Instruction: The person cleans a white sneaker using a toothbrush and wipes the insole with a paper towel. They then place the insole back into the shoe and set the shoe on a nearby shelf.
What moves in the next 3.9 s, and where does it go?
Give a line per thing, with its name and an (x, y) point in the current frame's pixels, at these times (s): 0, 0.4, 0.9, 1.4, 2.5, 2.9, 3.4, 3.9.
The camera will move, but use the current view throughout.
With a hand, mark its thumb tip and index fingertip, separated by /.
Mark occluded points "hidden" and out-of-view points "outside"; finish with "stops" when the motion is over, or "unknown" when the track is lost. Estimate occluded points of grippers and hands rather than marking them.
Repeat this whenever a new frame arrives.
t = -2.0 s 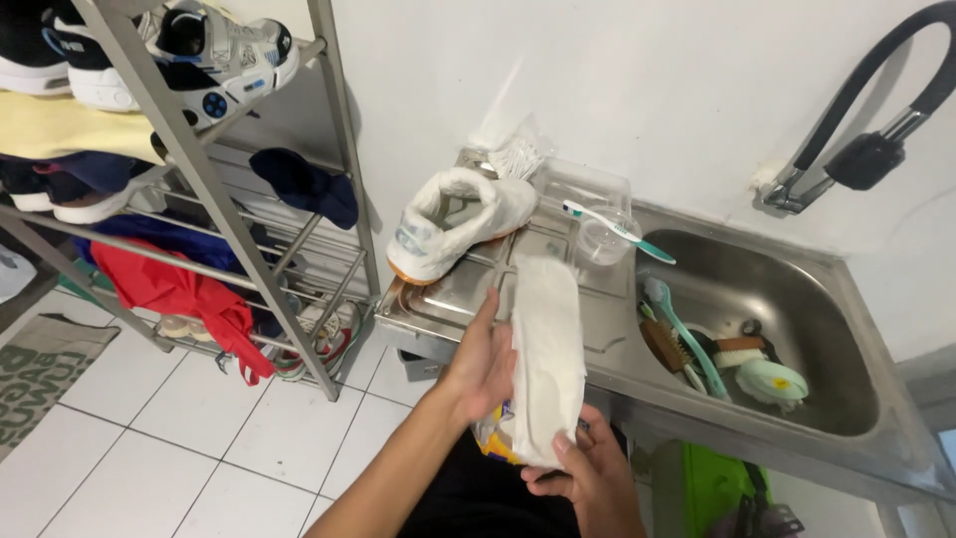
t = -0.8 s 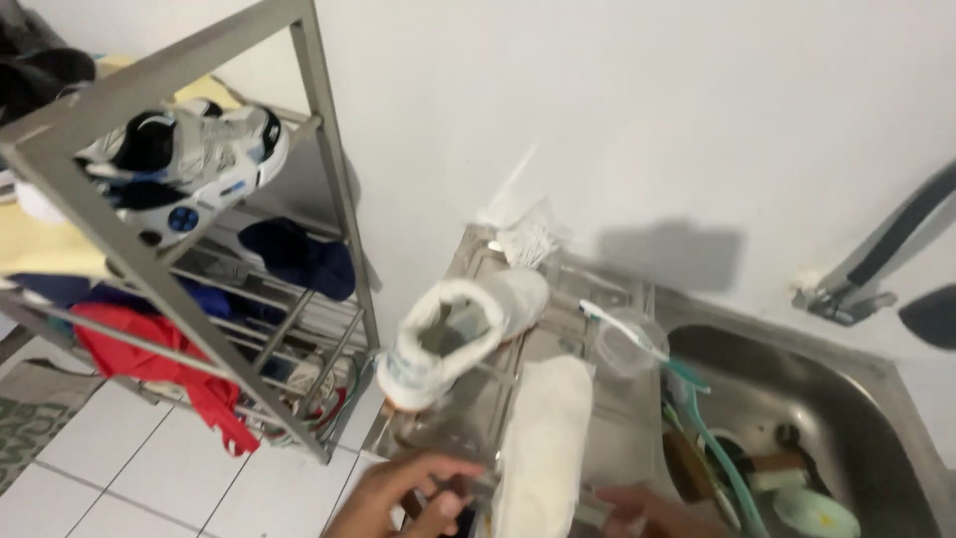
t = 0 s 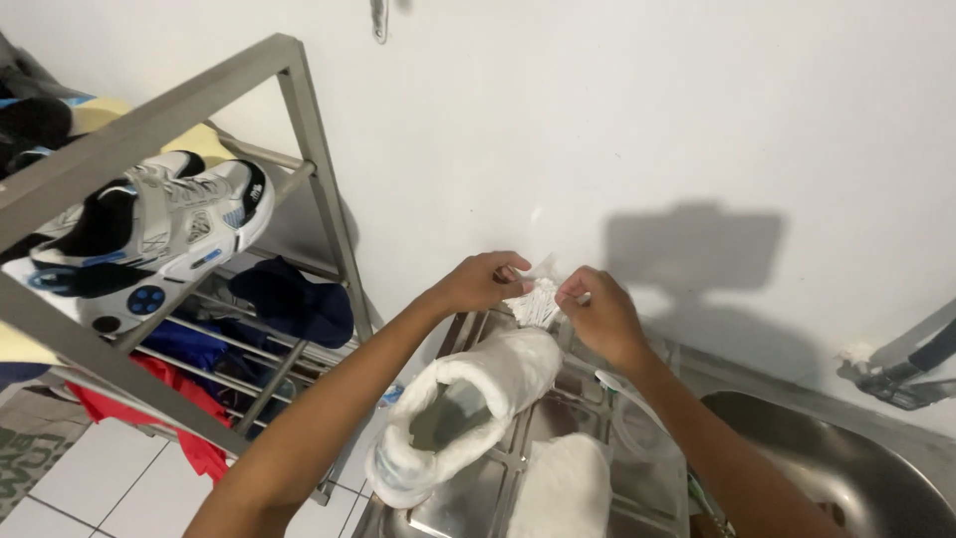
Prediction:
clear bag of cotton swabs: (536, 297) (529, 292) (516, 278) (359, 325) hidden outside outside hidden
left hand: (532, 290)/(530, 273) (529, 280)/(525, 269) (500, 261)/(499, 235) (304, 316)/(326, 219) outside outside outside outside
right hand: (562, 300)/(559, 296) (548, 279)/(547, 276) (542, 261)/(557, 241) (427, 279)/(456, 192) outside outside (150, 257)/(174, 289) (259, 321)/(273, 322)

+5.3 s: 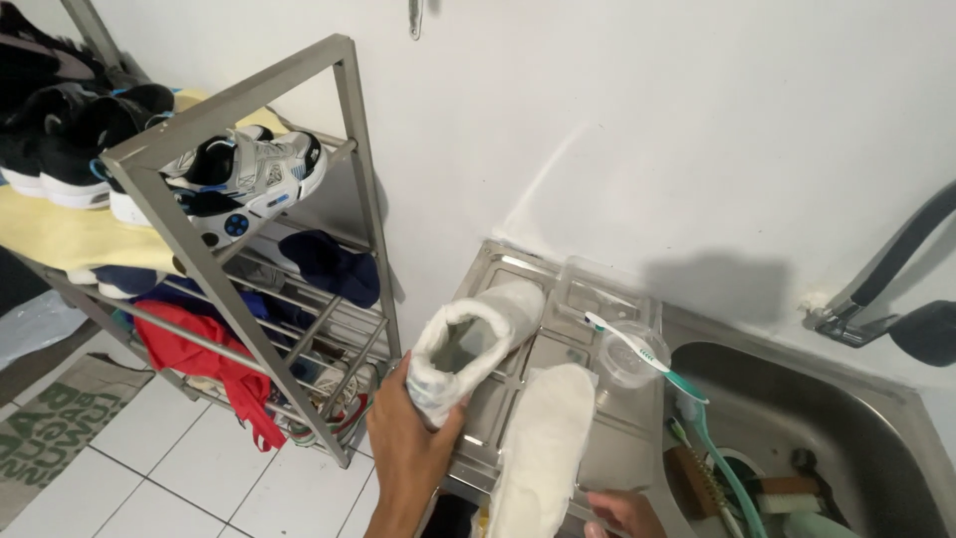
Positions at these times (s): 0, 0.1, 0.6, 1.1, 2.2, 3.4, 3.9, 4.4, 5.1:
white sneaker with orange sole: (472, 344) (473, 344) (469, 301) (472, 290) (489, 280) (486, 305) stops
white tissue-covered insole: (544, 451) (544, 451) (544, 451) (544, 451) (544, 451) (542, 468) (522, 466) (509, 470) (539, 244)
left hand: (461, 402)/(407, 356) (461, 397)/(407, 352) (441, 350)/(408, 294) (432, 329)/(412, 273) (483, 335)/(435, 289) unknown
right hand: (574, 509)/(579, 498) (582, 518)/(587, 501) (653, 496)/(640, 486) (663, 308)/(666, 322) (654, 316)/(657, 315) (563, 400)/(576, 372) (582, 399)/(585, 399) (605, 441)/(609, 440) (611, 260)/(613, 258)

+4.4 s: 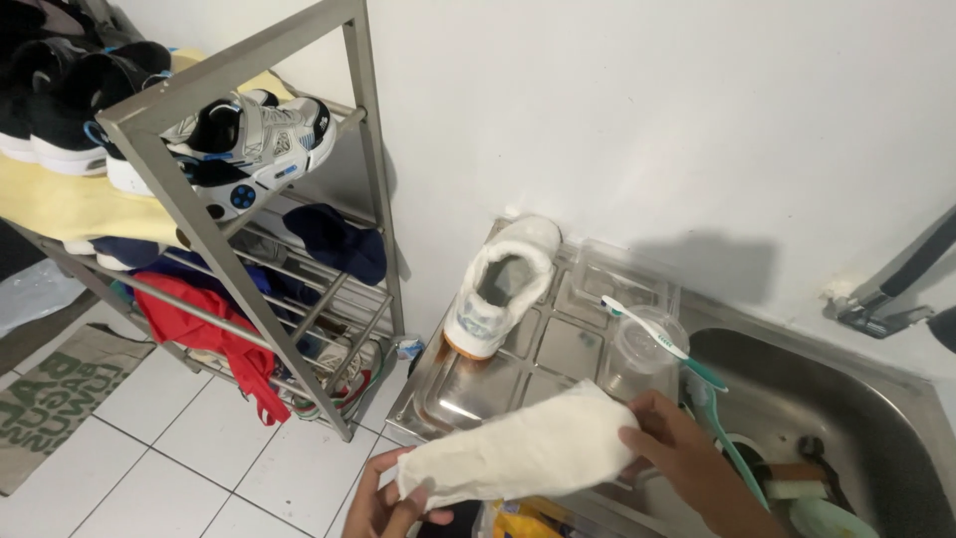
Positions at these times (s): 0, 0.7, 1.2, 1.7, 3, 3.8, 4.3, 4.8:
white sneaker with orange sole: (502, 285) (502, 285) (502, 285) (502, 285) (443, 438) (455, 423) (306, 480) (118, 460)
white tissue-covered insole: (520, 451) (553, 221) (560, 239) (561, 239) (533, 298) (535, 284) stops
left hand: (425, 487)/(415, 451) (476, 170)/(480, 166) (483, 197)/(488, 199) (453, 212)/(457, 225) (432, 529)/(414, 494) (405, 498)/(408, 467) outside/(266, 510) outside/(88, 515)
right hand: (622, 427)/(625, 425) (632, 241)/(632, 239) (620, 258)/(628, 255) (625, 248)/(629, 255) (599, 366)/(594, 352) (515, 368)/(502, 358) (366, 397)/(373, 393) (235, 400)/(230, 404)

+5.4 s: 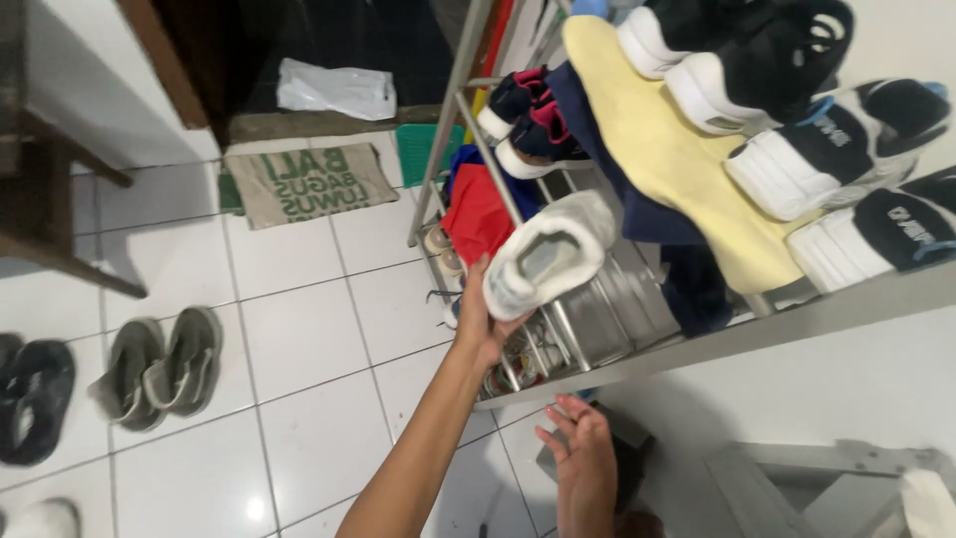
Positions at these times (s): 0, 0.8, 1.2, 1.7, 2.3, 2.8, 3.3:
white sneaker with orange sole: (553, 254) (551, 225) stops
white tissue-covered insole: (929, 504) (929, 504) (929, 504) outside outside (562, 451) (520, 310)
left hand: (486, 256)/(510, 260) (500, 233)/(490, 237) (600, 432)/(600, 446) outside/(892, 463) outside/(881, 533) outside/(514, 494) (467, 333)/(475, 319)
right hand: (591, 418)/(571, 402) (572, 455)/(549, 440) outside outside outside (757, 523)/(715, 475) (569, 329)/(563, 322)

